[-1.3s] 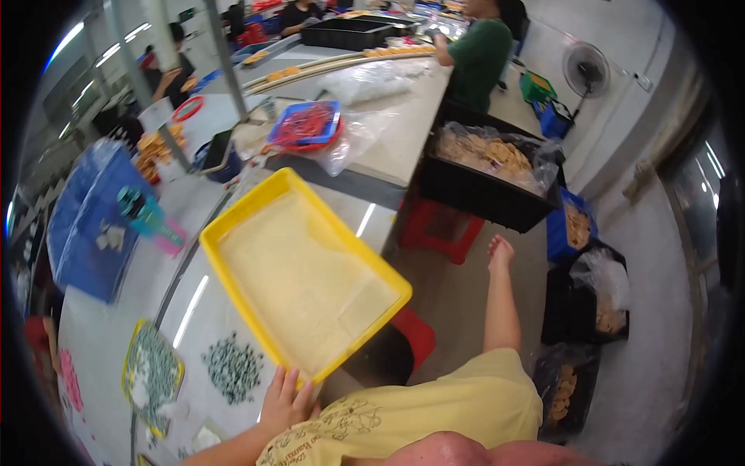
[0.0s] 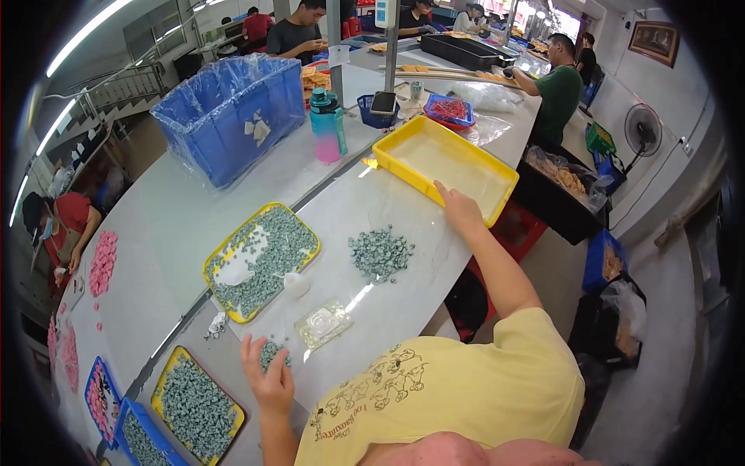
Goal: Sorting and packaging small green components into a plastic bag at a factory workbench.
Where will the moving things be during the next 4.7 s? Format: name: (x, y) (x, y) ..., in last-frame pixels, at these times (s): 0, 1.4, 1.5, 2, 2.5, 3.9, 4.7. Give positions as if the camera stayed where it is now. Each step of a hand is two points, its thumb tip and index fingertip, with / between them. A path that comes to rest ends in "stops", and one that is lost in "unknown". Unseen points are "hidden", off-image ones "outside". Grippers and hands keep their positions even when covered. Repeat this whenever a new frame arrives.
empty deep yellow tray: (446, 170) (466, 156) stops
crumpled white tissue: (216, 324) (216, 324) (216, 324) (216, 324) (216, 324) (270, 345) (287, 398)
pile of dark green components: (380, 254) (433, 227) (434, 227) (417, 220) stops
left hand: (277, 366)/(283, 355) (447, 264)/(451, 252) (451, 247)/(453, 235) (445, 212)/(445, 204) (430, 237)/(434, 224) (287, 399)/(266, 388) (289, 401)/(273, 387)
right hand: (453, 204)/(440, 183) (448, 242)/(440, 225) (453, 238)/(445, 220) (478, 217)/(479, 201) (474, 217)/(473, 204) (275, 325)/(273, 325) (296, 378)/(285, 377)

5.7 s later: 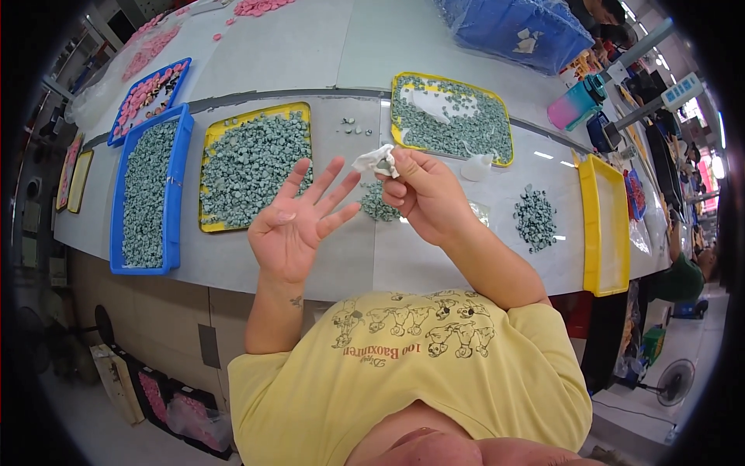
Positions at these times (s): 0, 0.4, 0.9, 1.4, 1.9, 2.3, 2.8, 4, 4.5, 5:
crumpled white tissue: (377, 161) (357, 192) (359, 190) (364, 194) (351, 184) (373, 101) (362, 119) stops
left hand: (284, 215)/(309, 161) (286, 214)/(311, 163) (303, 228)/(308, 164) (283, 223)/(301, 164) (302, 218)/(312, 171) (320, 213)/(317, 193) (301, 194)/(309, 213) (512, 243)/(528, 208) (539, 254)/(553, 220) (540, 249)/(552, 213)
right hand: (399, 149)/(381, 161) (367, 184)/(359, 188) (366, 178)/(359, 191) (371, 172)/(359, 187) (351, 177)/(351, 169) (370, 103)/(372, 96) (381, 139)/(376, 135) (587, 246)/(599, 235) (577, 239)/(581, 222) (575, 235)/(583, 213)

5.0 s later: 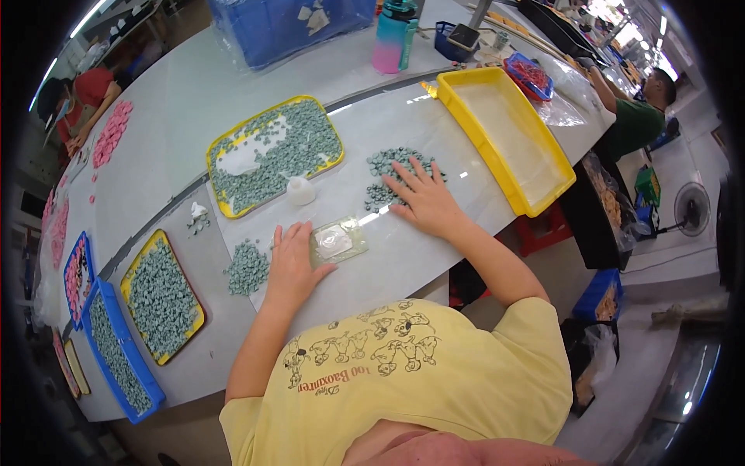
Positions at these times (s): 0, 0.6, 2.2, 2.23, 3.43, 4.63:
small white glue bottle: (300, 191) (300, 191) (300, 191) (300, 191) (295, 187) (313, 208)
handful of light green components: hidden hidden (179, 272) (178, 274) (207, 275) (212, 267)
left hand: (331, 268)/(310, 225) (254, 250)/(242, 231) (164, 255)/(169, 264) (163, 256)/(168, 264) (201, 254)/(205, 266) (208, 250)/(214, 253)
right hand: (395, 208)/(388, 176) (376, 197)/(369, 184) (285, 281)/(264, 240) (284, 282)/(263, 241) (254, 217)/(253, 192) (256, 228)/(240, 227)

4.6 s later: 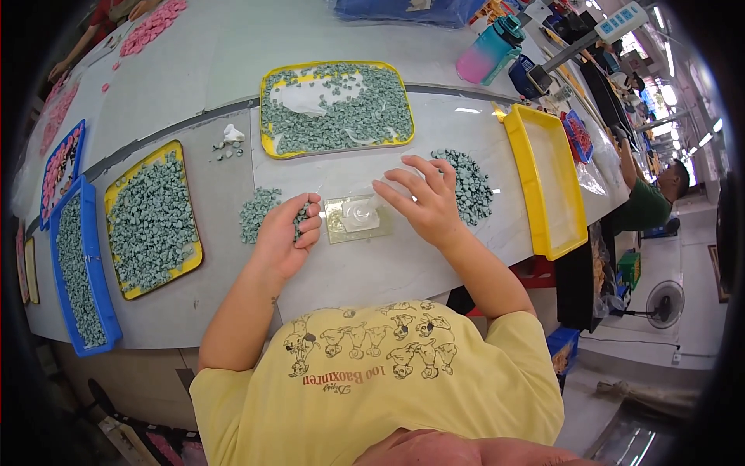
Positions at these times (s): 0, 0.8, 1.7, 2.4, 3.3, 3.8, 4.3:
small white glue bottle: (396, 186) (367, 162) (356, 165) stops
clear yellowish plastic packet: (357, 217) (357, 217) (356, 208) (373, 213) stops
handful of light green components: (300, 219) (302, 227) (313, 227) (332, 234) (356, 248) (348, 260) (363, 264)
left hand: (303, 195)/(311, 201) (298, 197)/(309, 209) (317, 196)/(328, 198) (344, 207)/(352, 203) (366, 215)/(376, 217) (363, 227)/(371, 227) (381, 235)/(387, 238)
right hand: (400, 195)/(382, 185) (356, 181)/(362, 151) (386, 227)/(382, 184) (435, 189)/(435, 182) (470, 204)/(477, 183) (439, 194)/(432, 187) (438, 200)/(437, 194)

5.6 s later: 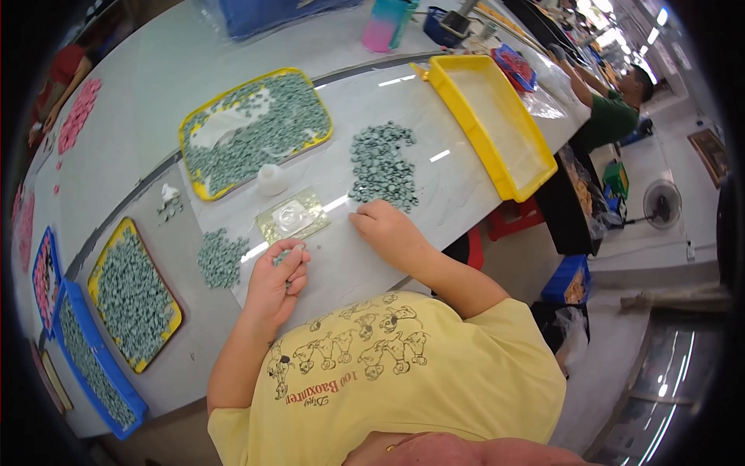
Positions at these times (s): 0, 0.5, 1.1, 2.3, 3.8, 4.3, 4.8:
handful of light green components: (284, 263) (241, 307) (290, 279) (287, 276) hidden (286, 272) (284, 270)
single small green component: hidden hidden (320, 229) (296, 224) (296, 221) stops
left hand: (296, 248)/(299, 244) (233, 281)/(241, 288) (288, 251)/(294, 263) (284, 250)/(289, 258) unknown
right hand: (360, 229)/(354, 219) (314, 271)/(305, 264) (331, 234)/(326, 230) (314, 233)/(299, 226) (315, 227)/(300, 222) (309, 227)/(303, 221) (306, 222)/(306, 219)

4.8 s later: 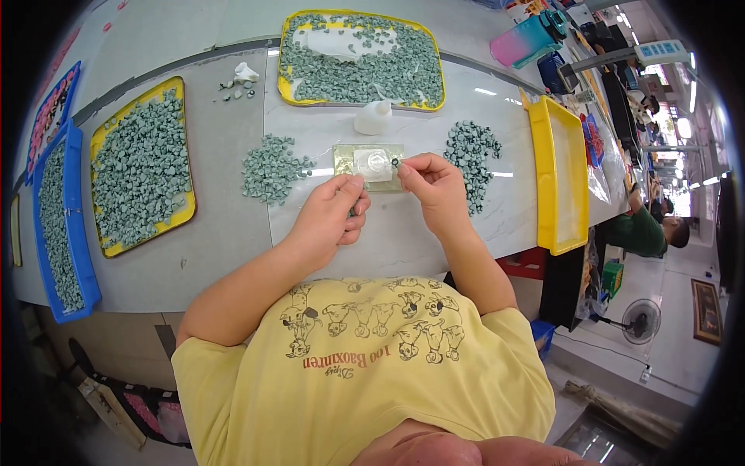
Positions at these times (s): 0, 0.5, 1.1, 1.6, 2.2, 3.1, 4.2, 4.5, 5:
clear yellowish plastic packet: (369, 167) (384, 170) (401, 191) (397, 195) (404, 195) (416, 184) (373, 163) stops
handful of light green components: (353, 211) (356, 213) (363, 235) (350, 265) (365, 228) (370, 184) (358, 201) stops
single small green component: (396, 163) (417, 152) (438, 216) (440, 182) (437, 180) (448, 208) (395, 165) stops
left hand: (359, 178)/(361, 195) (360, 183)/(363, 198) (370, 203)/(373, 218) (360, 232)/(360, 248) (366, 202)/(371, 215) (371, 157)/(377, 170) (367, 172)/(368, 185) unknown
right hand: (401, 170)/(401, 167) (428, 157)/(428, 149) (444, 223)/(447, 215) (447, 192)/(444, 181) (447, 187)/(443, 179) (455, 216)/(457, 208) (411, 183)/(407, 170) (411, 184)/(406, 169) (408, 188)/(403, 171)

